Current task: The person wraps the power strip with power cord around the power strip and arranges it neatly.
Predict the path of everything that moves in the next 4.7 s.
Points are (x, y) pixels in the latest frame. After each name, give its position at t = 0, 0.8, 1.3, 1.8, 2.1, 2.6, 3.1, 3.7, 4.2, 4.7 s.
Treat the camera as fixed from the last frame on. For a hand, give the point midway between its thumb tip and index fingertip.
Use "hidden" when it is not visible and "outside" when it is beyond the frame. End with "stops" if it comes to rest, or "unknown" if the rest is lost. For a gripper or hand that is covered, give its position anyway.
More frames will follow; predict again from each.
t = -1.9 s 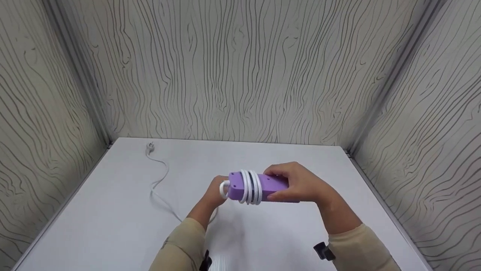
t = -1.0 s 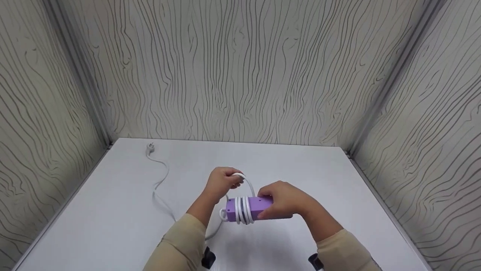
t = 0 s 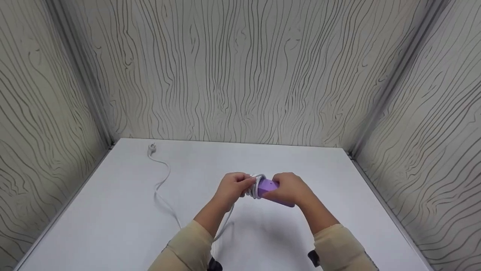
purple power strip with white cord: (268, 189) (274, 173) (278, 168) (283, 159) (281, 161) (270, 179) (261, 200) (258, 206) (261, 210) (263, 201)
left hand: (261, 187) (267, 198) (268, 202) (265, 206) (266, 209) (262, 205) (255, 198) (254, 188) stops
right hand: (272, 198) (282, 181) (285, 174) (290, 166) (288, 169) (276, 187) (267, 208) (264, 213) (269, 217) (271, 210)

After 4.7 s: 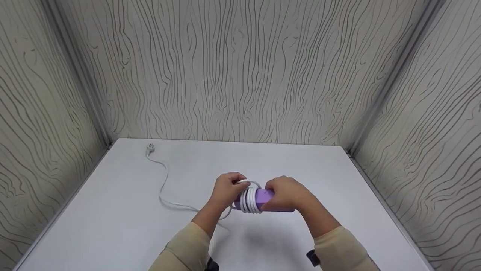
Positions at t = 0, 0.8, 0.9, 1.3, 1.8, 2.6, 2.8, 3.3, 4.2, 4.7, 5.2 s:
purple power strip with white cord: (262, 199) (264, 185) (264, 182) (268, 173) (272, 167) (268, 168) (266, 172) (259, 176) (252, 209) (257, 219) (260, 227)
left hand: (254, 190) (258, 189) (258, 188) (260, 190) (265, 198) (263, 205) (262, 205) (262, 206) (252, 193) (249, 190) (248, 184)
right hand: (270, 208) (270, 195) (271, 193) (275, 181) (279, 174) (275, 177) (273, 181) (264, 185) (260, 215) (268, 224) (271, 234)

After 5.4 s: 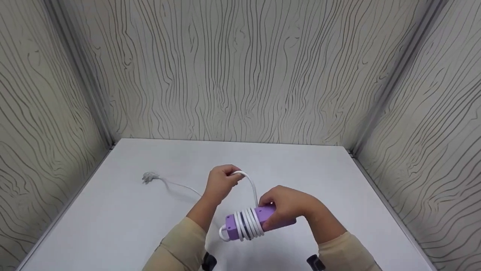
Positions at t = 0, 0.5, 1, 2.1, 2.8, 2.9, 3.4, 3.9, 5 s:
purple power strip with white cord: (259, 221) (259, 204) (263, 191) (268, 165) (269, 166) (269, 165) (266, 169) (259, 198) (256, 192)
left hand: (249, 181) (249, 180) (256, 182) (267, 195) (267, 206) (267, 208) (261, 208) (254, 193) (249, 179)
right hand: (269, 227) (268, 211) (272, 198) (274, 172) (276, 173) (276, 172) (273, 176) (267, 203) (266, 200)

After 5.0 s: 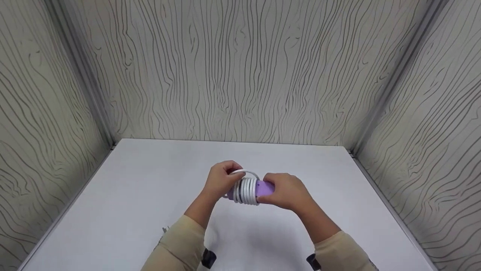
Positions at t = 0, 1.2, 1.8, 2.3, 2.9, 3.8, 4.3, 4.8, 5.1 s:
purple power strip with white cord: (256, 192) (268, 159) (271, 157) (271, 154) (262, 193) (261, 213) (266, 204) (273, 186) (274, 177)
left hand: (250, 179) (264, 178) (269, 190) (268, 195) unknown
right hand: (266, 200) (280, 169) (283, 164) (284, 162) (275, 196) (276, 217) (279, 210) (283, 192) (286, 184)

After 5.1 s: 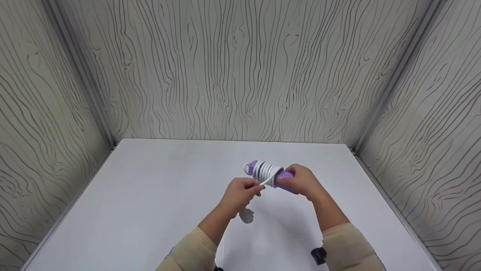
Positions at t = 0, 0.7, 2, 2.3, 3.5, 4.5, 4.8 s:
purple power strip with white cord: (274, 176) (270, 168) (250, 205) (247, 216) (242, 227) stops
left hand: (269, 194) (273, 205) (256, 201) (251, 205) (257, 216) (238, 208) (235, 210)
right hand: (287, 183) (282, 176) (264, 209) (261, 219) (254, 229) stops

